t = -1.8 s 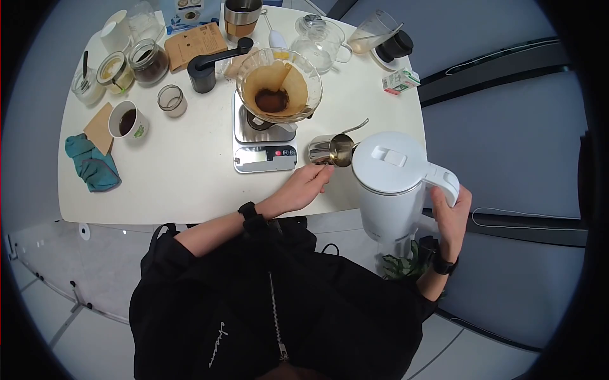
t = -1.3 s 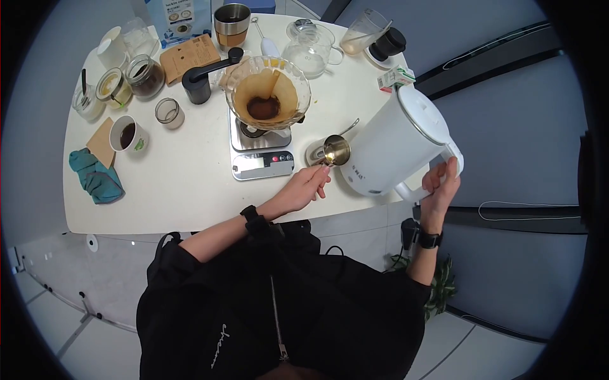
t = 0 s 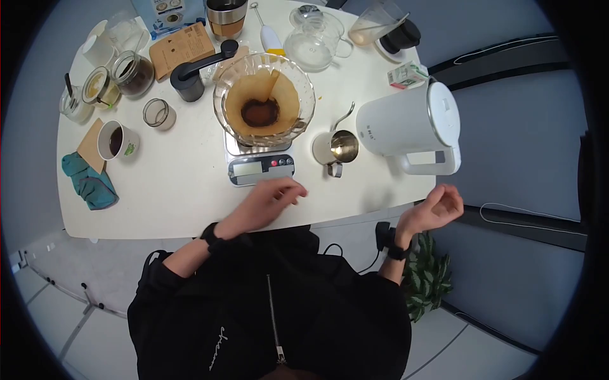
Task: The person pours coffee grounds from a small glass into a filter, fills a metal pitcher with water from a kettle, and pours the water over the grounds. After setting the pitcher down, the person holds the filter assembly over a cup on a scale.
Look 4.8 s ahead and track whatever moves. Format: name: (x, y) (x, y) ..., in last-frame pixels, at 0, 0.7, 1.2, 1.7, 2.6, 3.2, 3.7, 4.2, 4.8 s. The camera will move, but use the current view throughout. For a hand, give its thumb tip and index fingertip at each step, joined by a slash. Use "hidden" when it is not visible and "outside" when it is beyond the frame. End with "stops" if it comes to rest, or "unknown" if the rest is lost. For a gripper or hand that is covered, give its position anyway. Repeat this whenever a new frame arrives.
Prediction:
steel gooseneck pitcher: (337, 147) (344, 148) (371, 144) (340, 148) (340, 139) (327, 121) (315, 104) (267, 108) (283, 148)
left hand: (302, 192)/(309, 186) (167, 54)/(173, 97) (185, 26)/(193, 61) (215, 41)/(216, 64) (235, 53)/(227, 69) (240, 59)/(232, 65) stops
right hand: (443, 184)/(454, 189) (361, 159)/(354, 171) (425, 165)/(408, 186) (430, 177)/(405, 193) (432, 145)/(415, 179) unknown

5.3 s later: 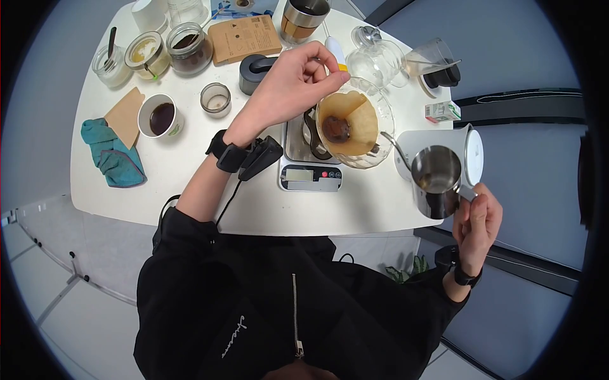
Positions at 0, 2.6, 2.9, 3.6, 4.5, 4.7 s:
steel gooseneck pitcher: (436, 180) (430, 182) (434, 168) (424, 139) (382, 146) (382, 149)
right hand: (484, 197)/(464, 218) (471, 183)/(456, 213) (466, 166)/(455, 196) (466, 126)/(458, 168) (389, 163)/(378, 180) (384, 168)/(369, 179)

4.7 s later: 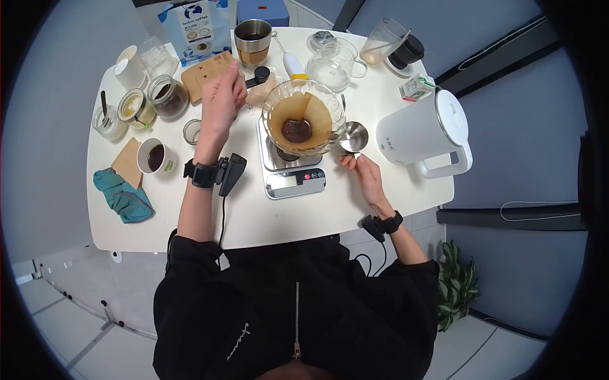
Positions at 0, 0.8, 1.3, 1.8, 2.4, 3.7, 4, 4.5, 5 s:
steel gooseneck pitcher: (352, 138) (358, 131) (360, 118) stops
left hand: (233, 61)/(231, 97) (229, 62)/(225, 97) (246, 68)/(241, 101) (269, 78)/(265, 104) (274, 93)/(268, 103) (263, 125)/(258, 128) (260, 123)/(255, 125) (271, 122)/(262, 121) (270, 122)/(266, 121)
right hand: (361, 156)/(350, 170) (368, 149)/(354, 153) (374, 135)/(368, 138) (340, 90)/(332, 98) (294, 90)/(292, 96) (301, 114)/(300, 105) (302, 109)/(305, 110) (305, 114)/(307, 107) (302, 132)/(301, 109)

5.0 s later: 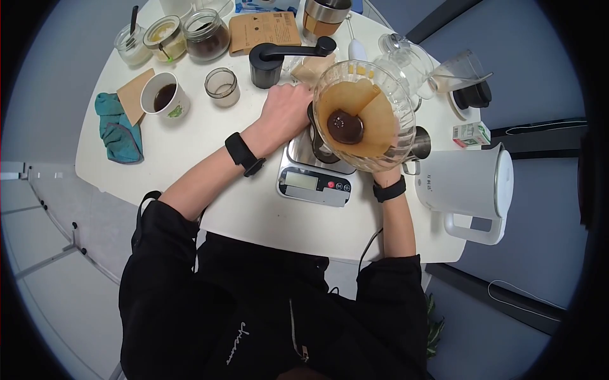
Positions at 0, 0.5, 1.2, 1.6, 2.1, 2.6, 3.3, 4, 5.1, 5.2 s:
left hand: (314, 105)/(309, 103) (315, 113)/(317, 92) (314, 108)/(317, 91) (314, 109)/(311, 101) (314, 108)/(307, 103) (314, 107)/(306, 101) stops

